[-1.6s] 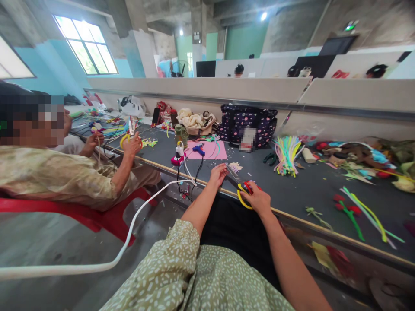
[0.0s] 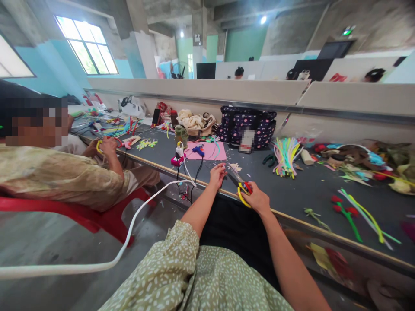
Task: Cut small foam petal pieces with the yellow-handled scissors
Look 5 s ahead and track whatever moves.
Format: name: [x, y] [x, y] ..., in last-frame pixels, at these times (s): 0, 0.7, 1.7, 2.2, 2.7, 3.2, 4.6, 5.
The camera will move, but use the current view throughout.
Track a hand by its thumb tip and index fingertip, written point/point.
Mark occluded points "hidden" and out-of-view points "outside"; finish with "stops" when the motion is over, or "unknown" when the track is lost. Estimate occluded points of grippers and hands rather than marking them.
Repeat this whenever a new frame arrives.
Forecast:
scissors with yellow and red handles: [241, 186] [243, 185] [262, 182] [263, 181] [262, 181] [256, 182] [253, 183] [244, 184]
small lilac foam petal: [225, 168] [223, 168] [240, 171] [249, 181] hidden hidden hidden hidden
small lilac foam petal: hidden hidden hidden hidden [239, 168] [234, 168] stops
left hand: [226, 168]/[225, 164] [225, 168]/[218, 160] [240, 172]/[241, 172] [248, 176]/[252, 175] [241, 168]/[241, 170] [236, 166]/[235, 166] [228, 165]/[228, 163] [229, 166]/[227, 165]
right hand: [239, 192]/[247, 186] [244, 190]/[250, 182] [261, 185]/[263, 183] [262, 184]/[264, 183] [261, 185]/[263, 183] [256, 187]/[258, 184] [253, 189]/[257, 184] [242, 192]/[249, 183]

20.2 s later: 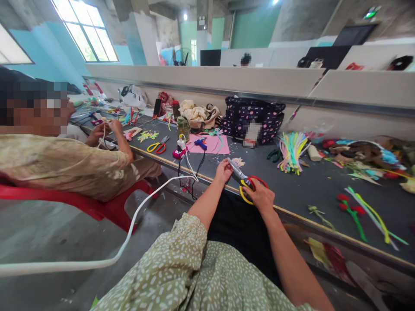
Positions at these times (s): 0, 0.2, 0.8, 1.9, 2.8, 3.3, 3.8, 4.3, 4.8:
scissors with yellow and red handles: [243, 181] [243, 181] [243, 181] [244, 181] [247, 178] [256, 175] [257, 174] [259, 173] [248, 179]
small lilac foam petal: [230, 161] [230, 161] [229, 161] [231, 161] [236, 162] [236, 163] [249, 177] hidden hidden
left hand: [230, 162]/[229, 160] [231, 162]/[229, 160] [231, 163]/[229, 160] [232, 163]/[229, 160] [233, 161]/[230, 160] [237, 161]/[235, 162] [249, 177]/[250, 177] [246, 170]/[244, 170] [234, 160]/[232, 159]
right hand: [244, 186]/[250, 179] [244, 186]/[250, 179] [244, 186]/[250, 178] [245, 186]/[251, 178] [248, 183]/[252, 178] [255, 178]/[257, 176] unknown

